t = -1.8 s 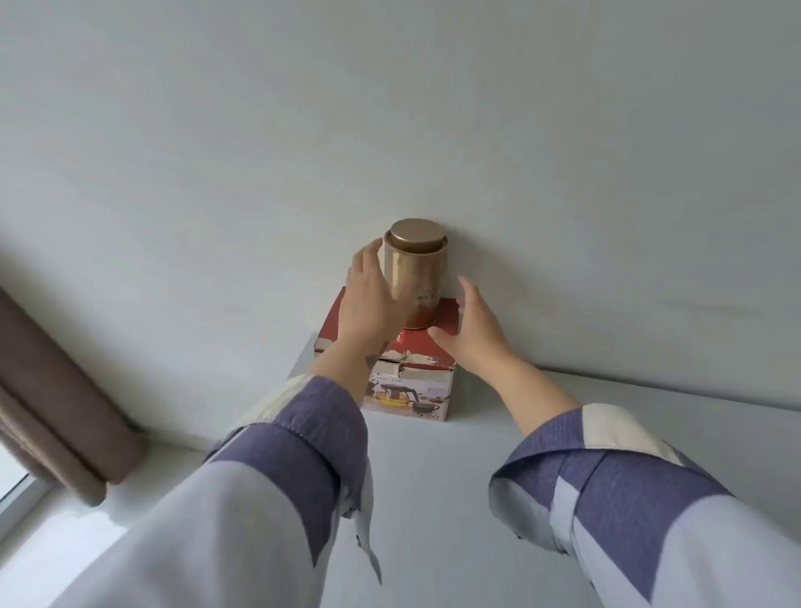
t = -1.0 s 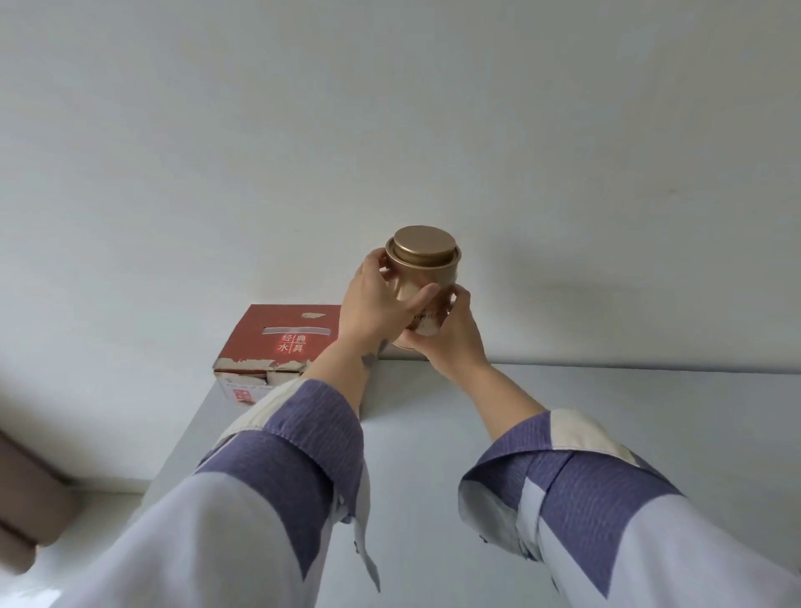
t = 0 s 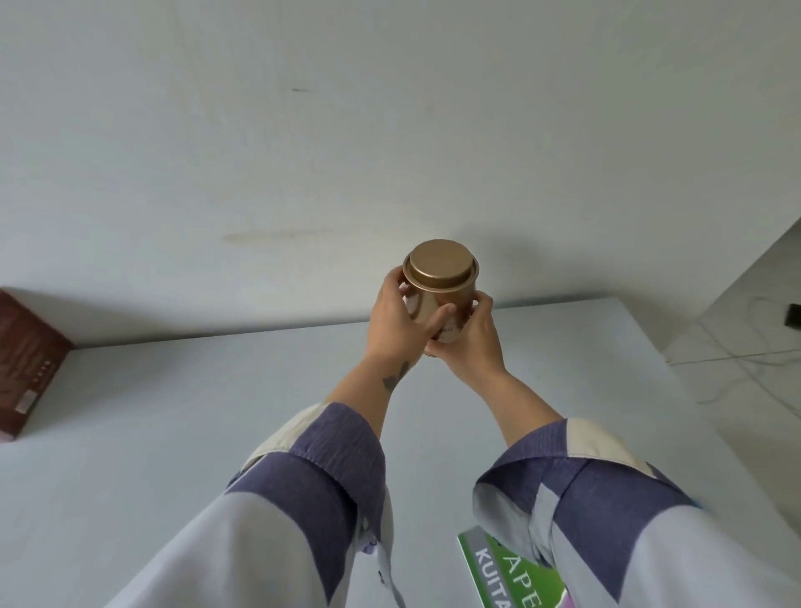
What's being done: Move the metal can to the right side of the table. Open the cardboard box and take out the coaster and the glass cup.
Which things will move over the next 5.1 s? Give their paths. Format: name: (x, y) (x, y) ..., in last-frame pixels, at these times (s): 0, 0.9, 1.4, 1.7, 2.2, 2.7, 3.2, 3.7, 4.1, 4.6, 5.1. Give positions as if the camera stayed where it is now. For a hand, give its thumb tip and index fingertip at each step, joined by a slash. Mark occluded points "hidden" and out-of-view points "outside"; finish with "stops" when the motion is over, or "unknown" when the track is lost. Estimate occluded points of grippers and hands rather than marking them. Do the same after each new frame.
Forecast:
gold metal can: (441, 288) (453, 302) stops
red cardboard box: (28, 364) (28, 364) (28, 364) (28, 364) (28, 364) (0, 358) (23, 360) outside outside outside outside
left hand: (451, 308)/(413, 267) (449, 317)/(405, 274) (239, 385)/(220, 329) outside outside outside outside outside outside outside outside
right hand: (414, 341)/(459, 295) (458, 361)/(488, 323) (312, 401)/(339, 337) outside/(53, 414) outside outside outside outside outside outside outside

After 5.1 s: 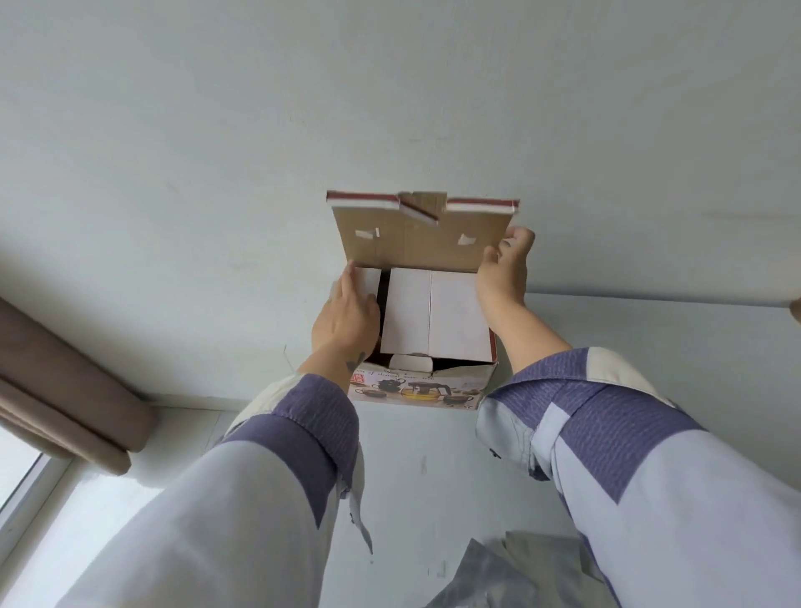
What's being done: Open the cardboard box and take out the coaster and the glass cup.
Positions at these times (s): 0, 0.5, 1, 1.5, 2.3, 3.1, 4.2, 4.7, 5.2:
striped round wooden coaster: hidden hidden hidden (454, 305) (454, 305) (450, 303) (642, 318) (708, 322) (714, 315)
left hand: (367, 292)/(353, 258) (375, 291)/(349, 265) (374, 299)/(345, 271) (377, 320)/(339, 288) (317, 334)/(309, 326) (330, 343)/(339, 345) (532, 314)/(525, 271) (660, 405)/(614, 350) (659, 405)/(612, 351)
right hand: (499, 253)/(503, 237) (482, 260)/(482, 236) (427, 356)/(434, 310) (505, 315)/(504, 298) (511, 350)/(495, 376) (444, 305)/(461, 282) (610, 330)/(644, 303) (683, 334)/(707, 312) (691, 325)/(714, 307)

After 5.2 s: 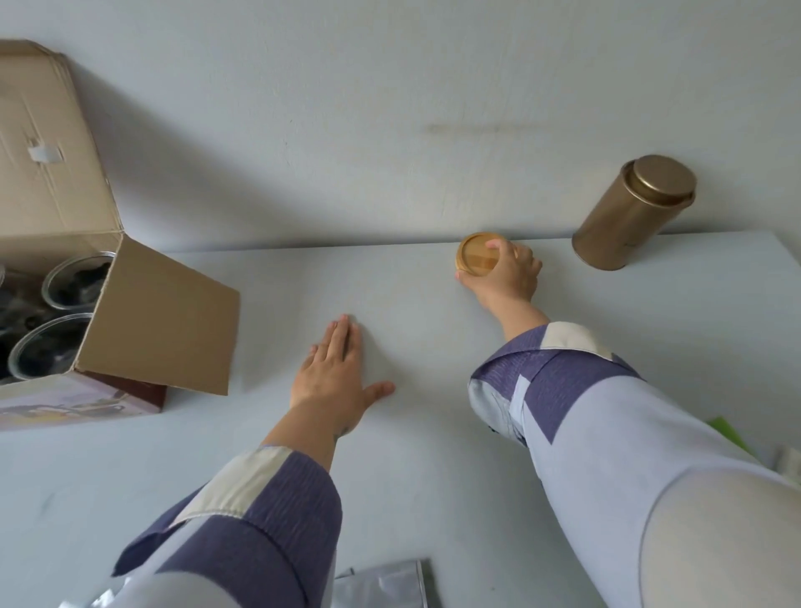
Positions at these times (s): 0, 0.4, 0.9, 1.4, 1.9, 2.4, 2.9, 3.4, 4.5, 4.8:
pale round wooden coaster: outside outside outside outside outside outside (118, 279) (364, 281) (395, 256) (396, 258)
left hand: (391, 374)/(350, 314) (391, 375)/(351, 313) (132, 324)/(171, 283) outside outside outside (29, 267)/(82, 253) (319, 314)/(323, 307) (352, 360)/(336, 302) (353, 359)/(336, 303)
right hand: (458, 270)/(487, 246) (447, 307)/(485, 257) (254, 325)/(270, 275) outside outside outside (57, 355)/(168, 216) (337, 321)/(386, 251) (372, 278)/(415, 240) (381, 309)/(433, 247)

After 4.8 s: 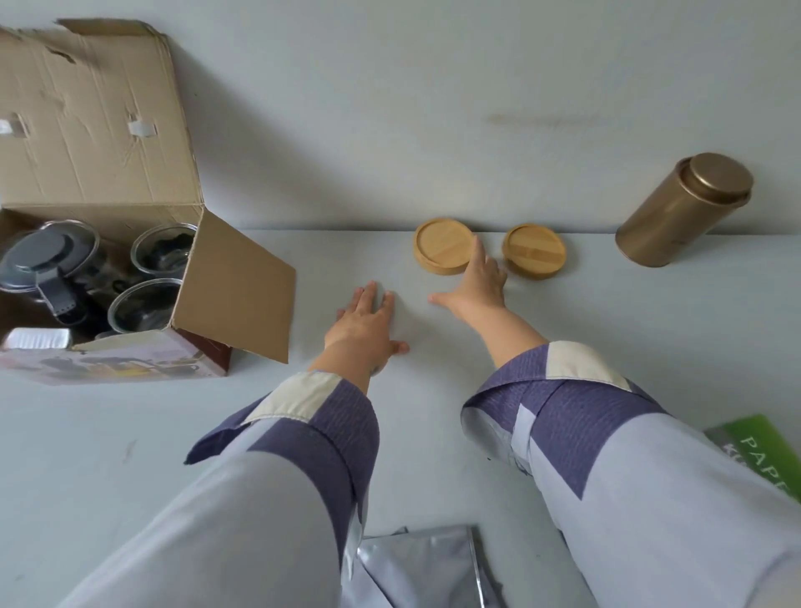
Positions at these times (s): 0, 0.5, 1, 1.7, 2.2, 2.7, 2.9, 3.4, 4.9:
glass cup with black handle: (144, 307) (144, 307) (129, 305) (126, 287) (197, 272) (428, 360) (457, 368) (465, 353) (461, 357)
left hand: (402, 340)/(386, 285) (210, 280)/(239, 251) (41, 325)/outside (45, 334)/outside (25, 334)/outside (324, 392)/(329, 334) (393, 432)/(369, 356) (399, 445)/(374, 363) (44, 300)/(31, 250)
right hand: (429, 293)/(482, 236) (289, 287)/(303, 258) (106, 323)/(169, 302) (82, 318)/(164, 251) (128, 300)/(219, 250) (389, 376)/(442, 337) (422, 383)/(476, 347) (433, 364)/(485, 333) (130, 291)/(181, 244)

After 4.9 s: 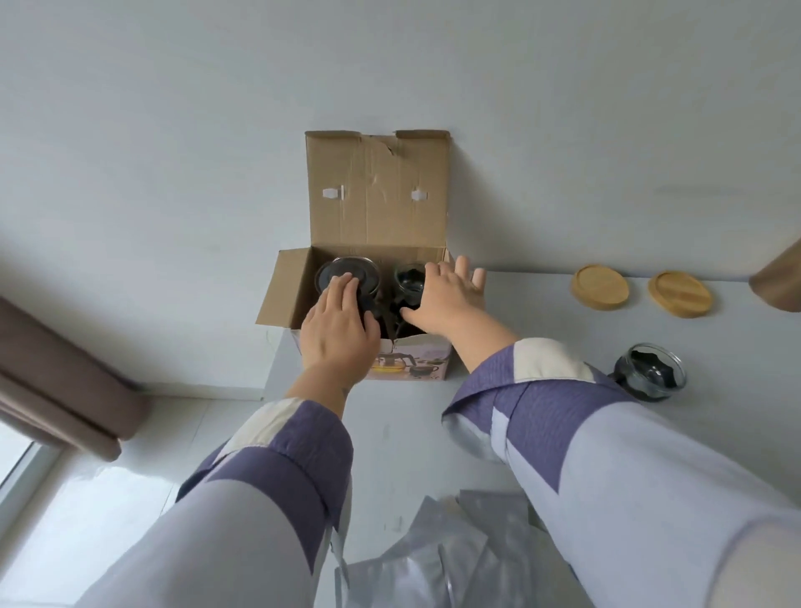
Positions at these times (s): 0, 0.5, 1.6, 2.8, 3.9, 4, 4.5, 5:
glass cup with black handle: (412, 282) (410, 284) (648, 428) (679, 451) (687, 440) stops
glass cup with black handle: (422, 324) (422, 324) (422, 324) hidden hidden hidden (411, 298) (400, 302)
left hand: (366, 307)/(351, 274) (365, 309)/(351, 275) (573, 421)/(554, 370) (584, 487)/(554, 416) (369, 337)/(349, 311) (368, 339)/(350, 312) (367, 341)/(349, 312) (366, 338)/(346, 299)
right hand: (400, 306)/(428, 275) (396, 307)/(429, 258) (619, 445)/(668, 408) (670, 486)/(719, 437) (410, 329)/(410, 321) (411, 332)/(406, 309) (412, 335)/(419, 294) (391, 328)/(404, 277)

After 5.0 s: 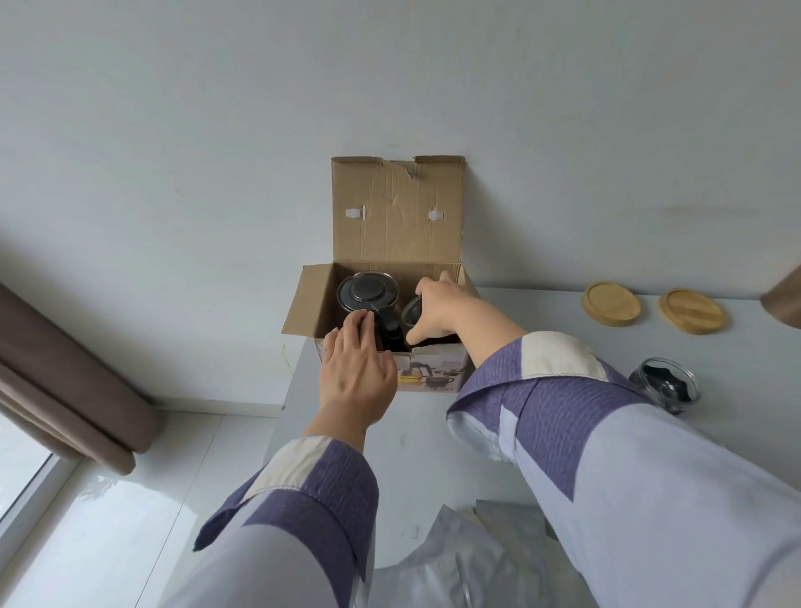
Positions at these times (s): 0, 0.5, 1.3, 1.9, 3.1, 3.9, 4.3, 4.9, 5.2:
glass cup with black handle: (418, 315) (429, 284) (723, 342) (742, 386) stops
glass cup with black handle: (435, 321) (435, 321) (435, 321) (435, 321) (435, 321) (435, 321) (424, 323) (425, 297) (425, 290)
left hand: (386, 348)/(367, 311) (385, 346)/(367, 311) (608, 406)/(599, 363) (604, 431)/(582, 385) (536, 365)/(547, 358) (368, 325)/(350, 285) stops
right hand: (410, 339)/(421, 291) (406, 295)/(433, 267) (701, 343)/(729, 325) (726, 390)/(762, 376) (643, 360)/(633, 337) (434, 323)/(416, 295) (434, 331)/(421, 299) (429, 326)/(422, 267) (405, 323)/(436, 263)

